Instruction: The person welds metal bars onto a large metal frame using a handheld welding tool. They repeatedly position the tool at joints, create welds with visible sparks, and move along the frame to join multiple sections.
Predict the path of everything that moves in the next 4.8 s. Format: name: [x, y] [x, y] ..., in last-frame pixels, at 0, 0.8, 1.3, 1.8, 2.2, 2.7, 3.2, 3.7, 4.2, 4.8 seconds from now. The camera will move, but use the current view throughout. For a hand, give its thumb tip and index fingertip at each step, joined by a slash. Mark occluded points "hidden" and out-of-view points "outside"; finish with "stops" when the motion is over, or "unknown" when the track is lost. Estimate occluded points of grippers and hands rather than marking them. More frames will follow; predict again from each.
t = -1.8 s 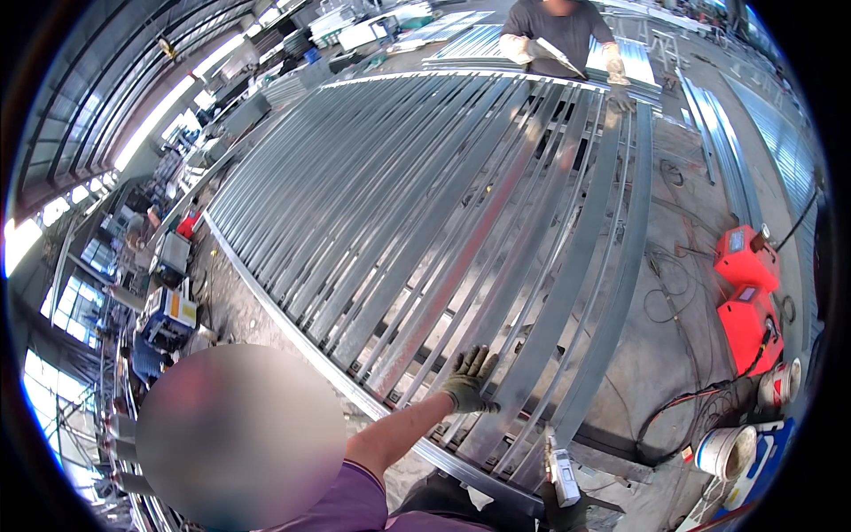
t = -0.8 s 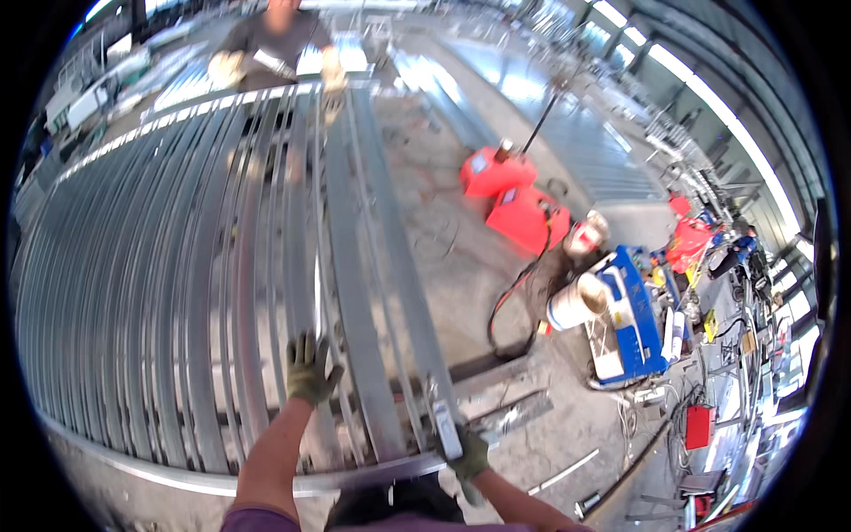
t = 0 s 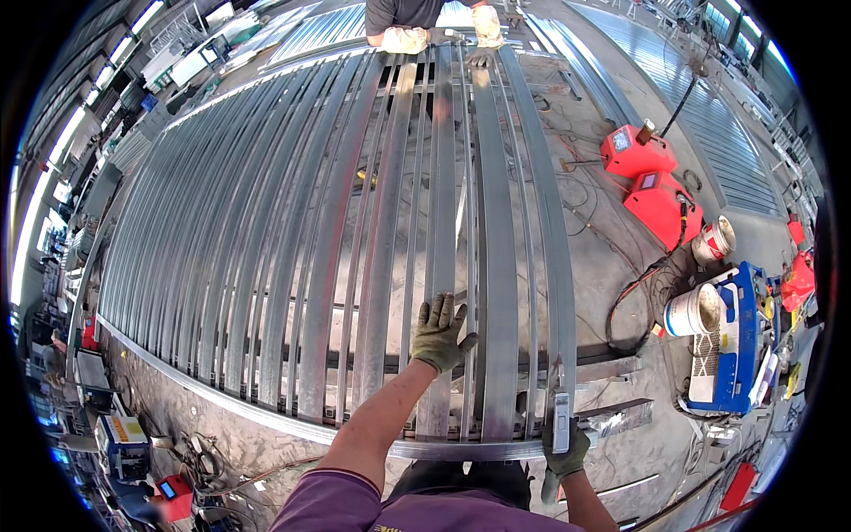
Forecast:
silver handheld laser welding gun: [561, 420] [562, 420] [563, 419] [572, 420] [575, 421] [602, 416] [578, 417] [531, 399] [526, 406] [524, 409]
right hand: [544, 429]/[557, 426] [550, 428]/[555, 423] [543, 430]/[556, 421] [551, 428]/[566, 421] [556, 430]/[568, 419] [582, 435]/[584, 423] [576, 442]/[568, 426] [542, 420]/[529, 407] [534, 423]/[519, 415] [532, 427]/[516, 416]

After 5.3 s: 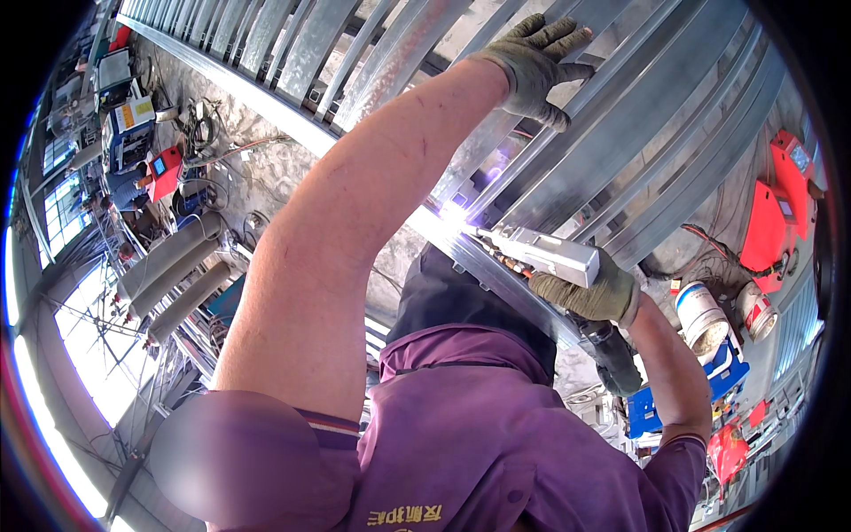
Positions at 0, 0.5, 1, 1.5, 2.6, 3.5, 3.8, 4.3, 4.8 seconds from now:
silver handheld laser welding gun: [545, 255] [547, 256] [550, 257] [553, 260] [533, 296] [533, 296] [557, 281] [523, 210] [509, 197]
right hand: [535, 291]/[531, 255] [537, 293]/[532, 259] [538, 293]/[536, 261] [540, 295]/[537, 262] [507, 315]/[515, 294] [507, 319]/[518, 296] [531, 310]/[538, 280] [505, 247]/[505, 221] [490, 230]/[490, 201]

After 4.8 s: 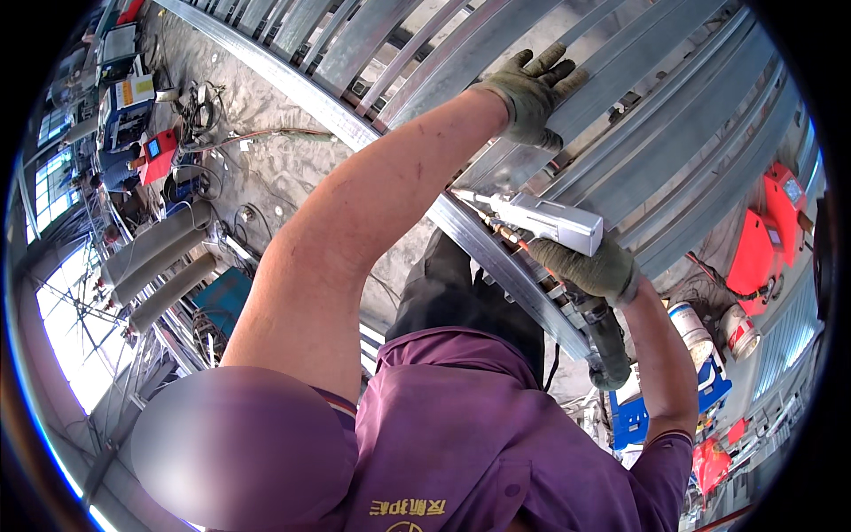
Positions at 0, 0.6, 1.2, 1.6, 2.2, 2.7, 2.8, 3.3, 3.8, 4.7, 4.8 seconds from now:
silver handheld laser welding gun: [549, 222] [543, 226] [540, 227] [543, 230] [547, 234] [551, 239] [552, 238] [555, 242] [558, 246] [563, 251] [563, 251]
right hand: [532, 252]/[528, 224] [525, 258]/[520, 232] [525, 263]/[521, 236] [526, 266]/[521, 238] [530, 271]/[524, 240] [533, 274]/[529, 243] [534, 273]/[531, 244] [538, 273]/[534, 244] [542, 280]/[538, 250] [549, 289]/[545, 259] [549, 288]/[546, 259]

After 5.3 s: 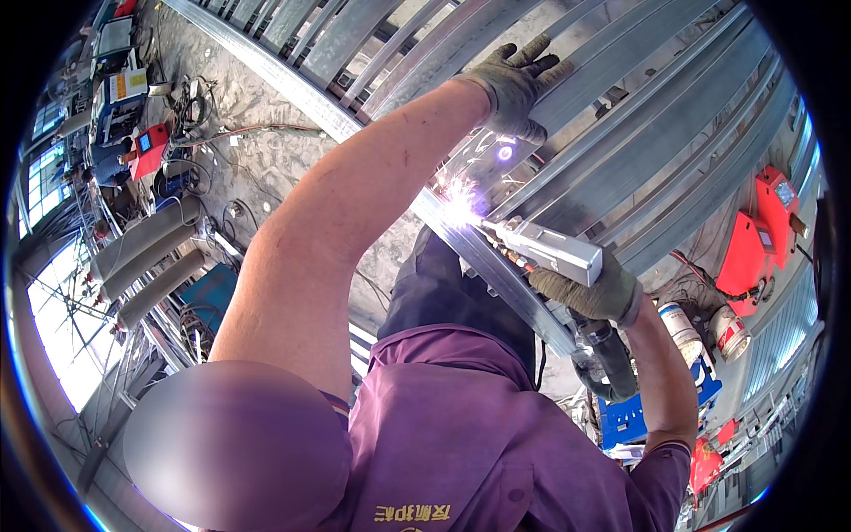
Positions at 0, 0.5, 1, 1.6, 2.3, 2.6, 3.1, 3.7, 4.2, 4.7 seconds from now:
silver handheld laser welding gun: [553, 251] [562, 292] [523, 309] [492, 276] [530, 212] [520, 197] [511, 198] [507, 200] [509, 202] [512, 205]
left hand: [542, 134]/[569, 64] [542, 136]/[565, 65] [542, 124]/[561, 64] [487, 106]/[511, 68] [496, 101]/[519, 69] stops
right hand: [537, 287]/[533, 258] [535, 317]/[545, 298] [492, 325]/[506, 309] [463, 307]/[486, 270] [510, 253]/[511, 222] [504, 239]/[501, 208] [498, 235]/[494, 208] [493, 240]/[487, 210] [495, 242]/[489, 214] [500, 245]/[493, 215]

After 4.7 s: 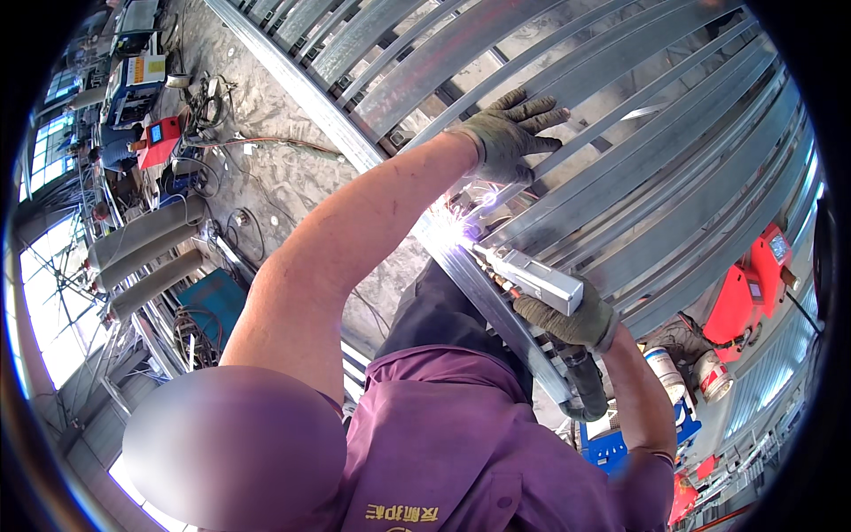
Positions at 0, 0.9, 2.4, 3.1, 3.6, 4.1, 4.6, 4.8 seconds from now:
silver handheld laser welding gun: [537, 281] [550, 306] [553, 311] [532, 312] [527, 284] [537, 268] [513, 268] [512, 266]
left hand: [535, 174]/[557, 146] [532, 173]/[556, 144] [483, 186]/[477, 125] [498, 139]/[490, 127] [506, 142]/[485, 132] [503, 139]/[483, 131] [490, 141]/[470, 132] [486, 143]/[462, 130]
right hand: [523, 315]/[519, 287] [525, 333]/[531, 306] [518, 324]/[533, 306] [500, 337]/[521, 311] [503, 315]/[515, 289] [516, 304]/[521, 269] [499, 300]/[512, 285] [496, 299]/[509, 282]

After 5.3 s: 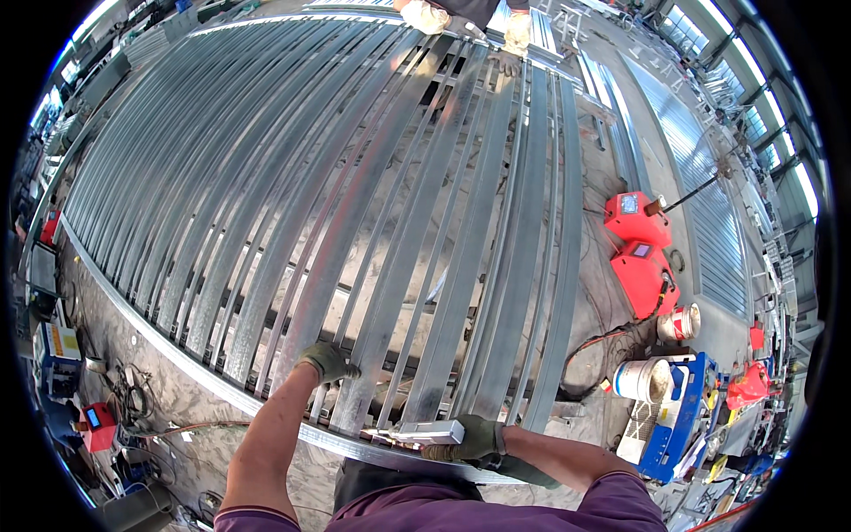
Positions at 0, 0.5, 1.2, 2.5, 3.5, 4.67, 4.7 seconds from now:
silver handheld laser welding gun: [427, 432] [428, 432] [426, 420] [418, 412] stops
right hand: [429, 459]/[430, 440] [433, 454]/[430, 438] [425, 442]/[415, 424] [417, 432]/[403, 411] [415, 433]/[400, 409] [418, 432]/[405, 418] [418, 433]/[405, 418]

